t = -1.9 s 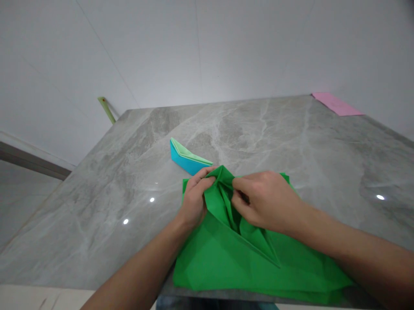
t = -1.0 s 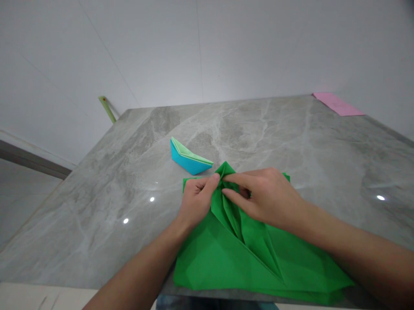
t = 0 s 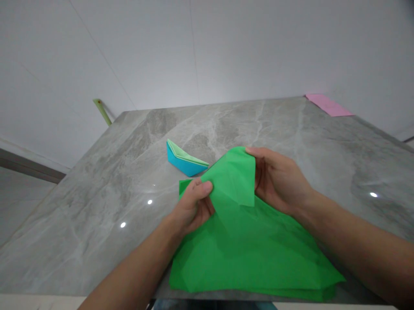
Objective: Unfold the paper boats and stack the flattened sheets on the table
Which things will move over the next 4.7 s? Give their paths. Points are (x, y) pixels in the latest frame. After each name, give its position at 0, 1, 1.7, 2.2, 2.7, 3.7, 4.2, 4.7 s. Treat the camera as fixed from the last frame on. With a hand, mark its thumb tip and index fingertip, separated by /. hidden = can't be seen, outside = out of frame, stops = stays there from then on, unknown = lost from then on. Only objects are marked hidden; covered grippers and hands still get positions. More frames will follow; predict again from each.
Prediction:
dark green paper boat / sheet: (233, 184) (225, 182) (219, 198) (221, 209) (217, 186) (221, 178) (225, 173) (229, 168)
left hand: (214, 185)/(231, 176) (204, 168)/(207, 160) (207, 182)/(219, 174) (212, 183)/(223, 171) unknown
right hand: (242, 152)/(247, 170) (231, 154)/(234, 168) (226, 199)/(221, 197) (237, 218)/(231, 212) (242, 195)/(238, 204) (244, 163)/(240, 175) (253, 154)/(246, 166) (243, 160)/(241, 153)

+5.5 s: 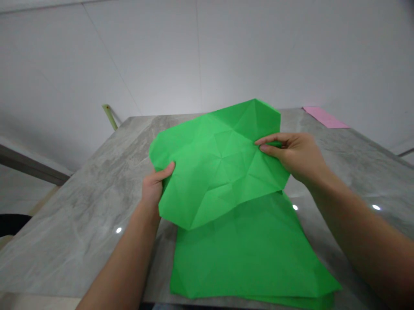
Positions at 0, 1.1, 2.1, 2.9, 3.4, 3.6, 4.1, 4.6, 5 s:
dark green paper boat / sheet: (221, 162) (246, 249) (246, 245) (244, 246) (232, 244) (243, 245) (242, 238) stops
pale green paper boat / sheet: (186, 160) (186, 160) (186, 160) (186, 160) (186, 160) (186, 160) (186, 156) (196, 160) (224, 172)
nested blue and light green paper boats: (187, 168) (187, 168) (187, 168) (187, 168) (187, 168) (187, 168) (187, 161) (192, 161) (221, 174)
left hand: (177, 162)/(177, 156) (183, 234)/(176, 220) (243, 253)/(242, 208) (234, 236)/(215, 187) (282, 180)/(283, 174) (262, 171)/(270, 172) (193, 159)/(172, 154) (191, 168)/(190, 149) (223, 183)/(218, 159)
right hand: (257, 148)/(255, 146) (291, 235)/(278, 218) (244, 233)/(228, 205) (209, 172)/(212, 165) (199, 195)/(200, 178) (203, 181)/(198, 175) (253, 169)/(252, 166) (230, 180)/(226, 172) (235, 178)/(241, 170)

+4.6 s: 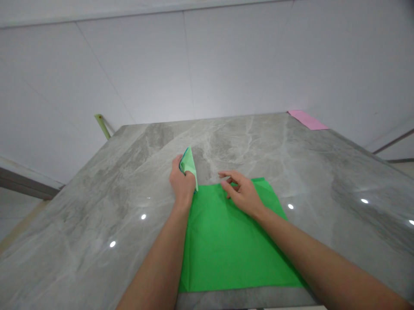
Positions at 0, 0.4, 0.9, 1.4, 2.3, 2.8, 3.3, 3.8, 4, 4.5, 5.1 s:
pale green paper boat / sheet: (190, 166) (217, 177) (224, 186) (226, 193) (228, 192) (229, 194) (227, 195) (226, 193) (230, 199) (230, 195) (232, 191)
nested blue and light green paper boats: (186, 167) (214, 178) (219, 186) (221, 188) (223, 188) (223, 189) (221, 192) (221, 193) (224, 196) (222, 195) (223, 191)
left hand: (185, 174)/(184, 155) (216, 187)/(211, 164) (218, 178)/(219, 175) (220, 187)/(226, 187) (232, 187)/(228, 181) (231, 186)/(227, 176) (223, 182)/(219, 173) unknown
right hand: (223, 183)/(219, 176) (227, 181)/(232, 173) (225, 185)/(226, 184) (221, 190)/(227, 191) (227, 187)/(230, 189) (229, 188)/(228, 188) (226, 186)/(228, 192) (225, 179)/(227, 177) (233, 173)/(236, 184) (243, 177)/(247, 187) (241, 174)/(244, 179)

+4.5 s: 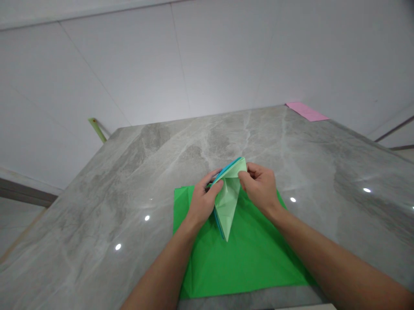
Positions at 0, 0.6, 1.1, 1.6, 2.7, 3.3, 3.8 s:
pale green paper boat / sheet: (228, 195) (230, 189) (234, 187) (240, 192) (232, 188) (236, 187) (236, 191)
nested blue and light green paper boats: (221, 195) (221, 190) (223, 191) (221, 198) (174, 185) stops
left hand: (224, 181)/(225, 170) (223, 180)/(220, 166) (224, 180)/(218, 165) (224, 177)/(229, 179) (228, 176)/(239, 192) (223, 178)/(237, 189) (219, 177)/(228, 186)
right hand: (241, 175)/(246, 184) (239, 171)/(242, 177) (237, 170)/(242, 163) (242, 161)/(240, 159) (239, 162)/(233, 166) (249, 159)/(245, 166) (249, 157)/(247, 159)

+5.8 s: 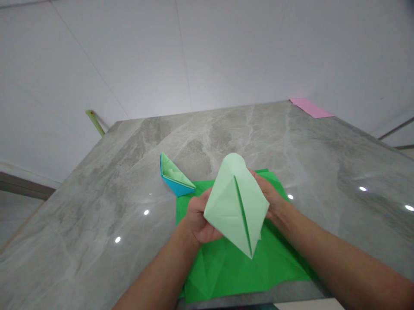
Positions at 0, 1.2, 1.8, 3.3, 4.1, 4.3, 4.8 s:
pale green paper boat / sheet: (237, 204) (237, 201) (222, 172) (247, 236) (247, 232) (247, 227) (244, 230)
left hand: (225, 203)/(232, 198) (237, 183)/(236, 183) (180, 160)/(173, 153) (189, 217)/(170, 199) (266, 277)/(270, 237) (232, 248)/(236, 219) (197, 198)/(189, 177)
right hand: (242, 172)/(237, 182) (247, 165)/(246, 170) (261, 143)/(261, 150) (296, 218)/(300, 217) (291, 235)/(274, 207) (245, 236)/(232, 213) (242, 235)/(236, 208)

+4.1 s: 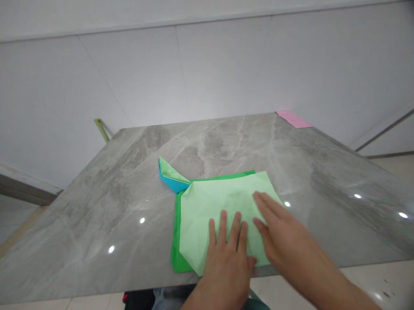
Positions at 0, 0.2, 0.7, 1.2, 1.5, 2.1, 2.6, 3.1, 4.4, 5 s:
pale green paper boat / sheet: (230, 220) (229, 215) (226, 216) (220, 218) (220, 216) (221, 217) (220, 213) (219, 227) stops
nested blue and light green paper boats: (172, 178) (172, 178) (172, 178) (172, 178) (172, 178) (172, 178) (172, 178) (166, 169) (162, 165) (208, 198)
left hand: (245, 258)/(249, 225) (219, 235)/(222, 212) (191, 195)/(185, 177) (186, 192)/(181, 174) (201, 218)/(207, 196) (202, 209)/(201, 199) (204, 204)/(201, 186) (180, 174)/(171, 168) (169, 173)/(153, 153) (216, 197)/(208, 174)
right hand: (261, 219)/(251, 199) (228, 224)/(219, 206) (227, 224)/(222, 203) (233, 210)/(242, 191) (230, 210)/(236, 193) (240, 208)/(235, 196) (201, 157)/(203, 153) (205, 192)/(201, 189) (212, 207)/(212, 179) (219, 195)/(217, 180)

